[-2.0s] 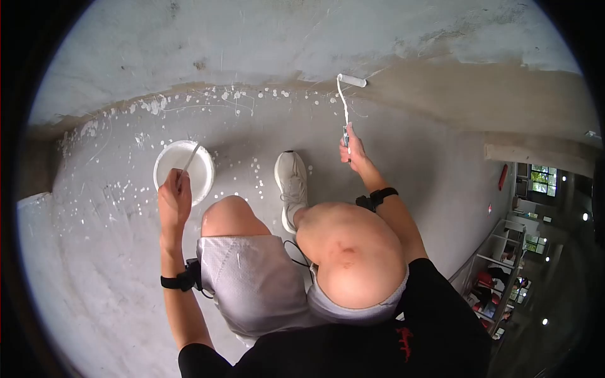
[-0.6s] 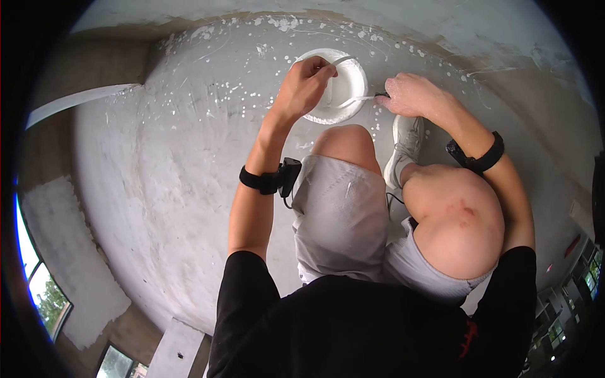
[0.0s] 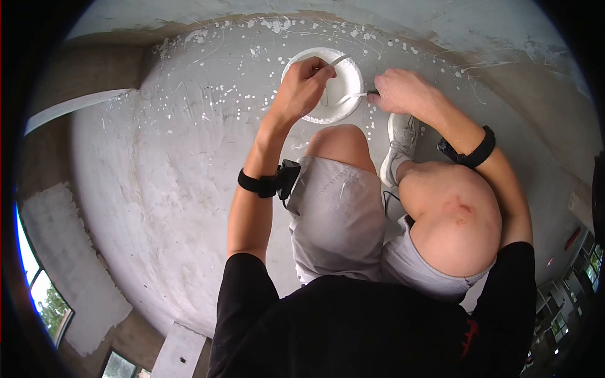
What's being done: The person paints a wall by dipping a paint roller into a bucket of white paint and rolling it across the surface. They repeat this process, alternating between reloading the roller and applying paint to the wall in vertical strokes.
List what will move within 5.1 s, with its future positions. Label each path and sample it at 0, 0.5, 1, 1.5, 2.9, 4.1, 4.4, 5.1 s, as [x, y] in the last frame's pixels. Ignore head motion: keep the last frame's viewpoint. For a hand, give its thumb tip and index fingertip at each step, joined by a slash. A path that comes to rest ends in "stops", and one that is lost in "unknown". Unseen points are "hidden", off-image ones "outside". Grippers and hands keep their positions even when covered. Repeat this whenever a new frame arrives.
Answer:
small paint roller: [354, 95] [358, 96] [348, 91] [376, 85] [502, 81] [536, 69] [491, 67] [451, 73]
white paint bucket: [323, 85] [328, 85] [309, 83] [306, 83] [296, 75] [286, 78] [283, 78] [287, 75]
left hand: [331, 69]/[332, 78] [336, 67]/[337, 75] [311, 61]/[315, 69] [300, 63]/[304, 70] [289, 59]/[293, 68] [277, 59]/[280, 69] [272, 62]/[277, 71] [277, 63]/[280, 73]
right hand: [372, 99]/[389, 93] [376, 98]/[392, 91] [386, 92]/[413, 90] [421, 99]/[443, 110] [499, 110]/[486, 121] [519, 94]/[504, 101] [478, 92]/[466, 99] [451, 90]/[442, 106]

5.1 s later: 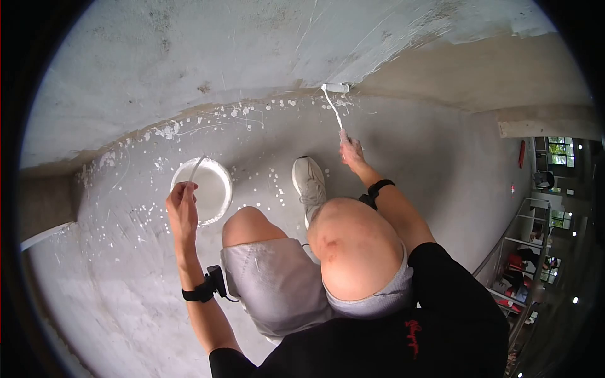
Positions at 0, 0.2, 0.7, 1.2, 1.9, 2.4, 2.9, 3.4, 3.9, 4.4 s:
small paint roller: [337, 113] [348, 115] [372, 100] [439, 75] [422, 77] [350, 106] [330, 114] [374, 91] [456, 54] [410, 77]
right hand: [343, 129]/[342, 147] [353, 128]/[353, 145] [380, 121]/[378, 140] [440, 101]/[429, 121] [425, 111]/[415, 132] [359, 125]/[358, 144] [334, 128]/[337, 144] [378, 119]/[372, 141] [453, 89]/[438, 112] [409, 111]/[402, 132]

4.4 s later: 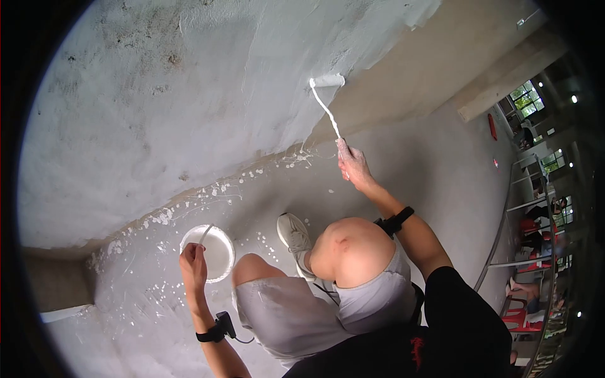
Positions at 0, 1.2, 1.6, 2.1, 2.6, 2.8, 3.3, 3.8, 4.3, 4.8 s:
small paint roller: [331, 115] [360, 101] [373, 86] [360, 114] [359, 119] [368, 101] [335, 135] [291, 164] [300, 124] [287, 77]
white paint bucket: [207, 253] [206, 251] [208, 253] [208, 245] [209, 245] [213, 241] [216, 238] [207, 246] [207, 249] [206, 251]
left hand: [198, 247]/[201, 251] [197, 247]/[201, 252] [198, 245]/[201, 250] [199, 240]/[202, 246] [201, 238]/[203, 243] [204, 235]/[206, 241] [206, 233]/[209, 239] [198, 240]/[200, 245] unknown
right hand: [340, 141]/[343, 161] [368, 124]/[365, 144] [379, 108]/[373, 127] [370, 132]/[370, 151] [369, 137]/[374, 156] [378, 123]/[382, 142] [344, 153]/[346, 171] [303, 181]/[309, 196] [310, 152]/[310, 168] [297, 109]/[292, 126]

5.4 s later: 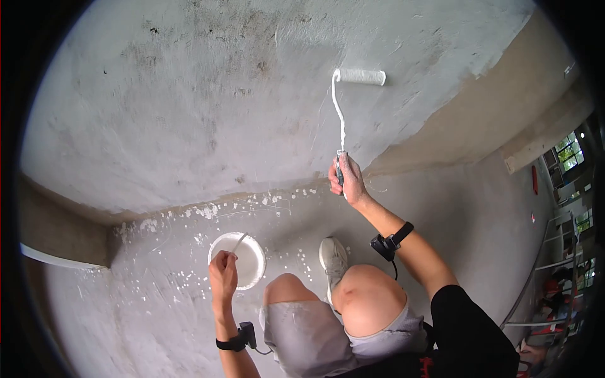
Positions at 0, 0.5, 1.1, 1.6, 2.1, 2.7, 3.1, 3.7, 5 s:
small paint roller: [341, 119] [332, 184] [305, 128] [316, 192] [381, 109] [371, 160] [412, 199] [530, 319] [380, 259]
white paint bucket: [236, 261] [241, 265] [233, 274] [227, 283] [231, 278] [239, 271] [234, 280] [236, 273] [350, 245]
left hand: [230, 255]/[233, 258] [231, 258]/[233, 262] [223, 269]/[227, 271] [217, 276]/[220, 280] [222, 272]/[225, 275] [228, 266]/[231, 268] [224, 268]/[227, 270] [225, 262]/[228, 264] [353, 219]/[351, 225]
right hand: [344, 153]/[337, 167] [342, 207]/[340, 219] [313, 163]/[309, 178] [324, 213]/[322, 226] [386, 144]/[373, 163] [379, 187]/[371, 205] [414, 220]/[408, 235] [525, 338]/[514, 351] [410, 258]/[426, 267]

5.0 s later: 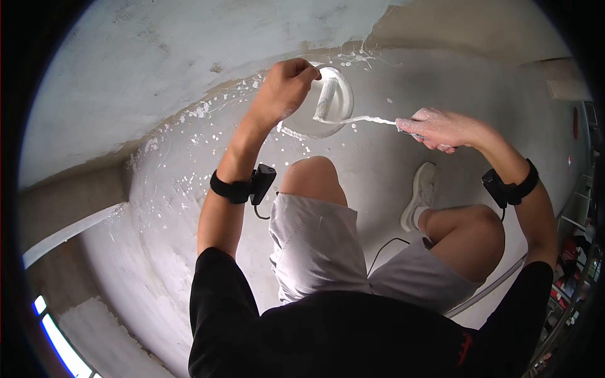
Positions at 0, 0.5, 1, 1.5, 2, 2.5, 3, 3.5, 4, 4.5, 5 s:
small paint roller: [359, 119] [382, 123] [388, 119] [388, 109] [427, 89] [414, 44] [401, 46] [417, 25] outside outside [405, 20]
white paint bucket: [316, 101] [353, 103] [359, 97] [353, 91] [332, 83] [295, 99] [274, 98] [283, 100] [284, 98] [279, 104] [271, 114]
left hand: [313, 69]/[316, 78] [363, 77]/[364, 85] [376, 74]/[374, 82] [360, 63]/[360, 68] [330, 51]/[333, 58] [289, 76]/[291, 82] [266, 84]/[270, 91] [274, 84]/[277, 93] [278, 83]/[281, 91] [273, 91]/[277, 97] [266, 103]/[269, 110]
right hand: [400, 120]/[425, 137] [399, 127]/[428, 141] [403, 124]/[432, 142] [429, 117]/[453, 137] [454, 106]/[467, 133] [423, 62]/[421, 82] [412, 61]/[412, 80] [429, 45]/[426, 64] [465, 4]/[459, 28] outside/[456, 3] [418, 41]/[413, 64]

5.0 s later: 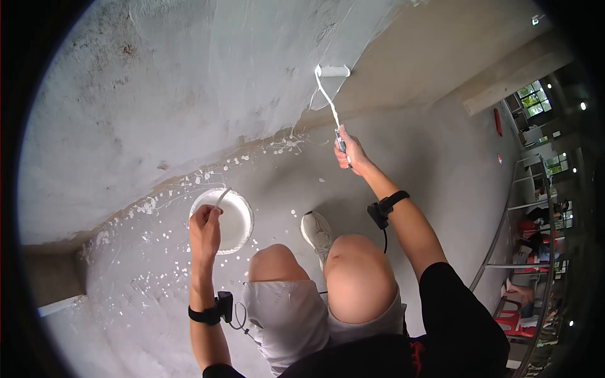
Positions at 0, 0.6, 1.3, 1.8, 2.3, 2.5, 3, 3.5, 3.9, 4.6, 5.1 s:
small paint roller: [332, 105] [311, 143] [358, 92] [425, 17] [415, 16] [393, 42] [344, 111] [326, 139] [344, 121] [403, 38] [404, 24]
white paint bucket: [221, 220] [214, 221] [221, 216] [231, 211] [224, 212] [222, 216] [227, 209] [229, 203] [230, 207] [228, 220] [219, 226]
right hand: [344, 124]/[341, 147] [321, 148]/[326, 165] [369, 111]/[365, 132] [434, 41]/[423, 59] [422, 42]/[408, 62] [401, 68]/[387, 88] [356, 127]/[352, 147] [334, 146]/[337, 162] [355, 135]/[356, 153] [415, 61]/[404, 83] [411, 50]/[398, 68]

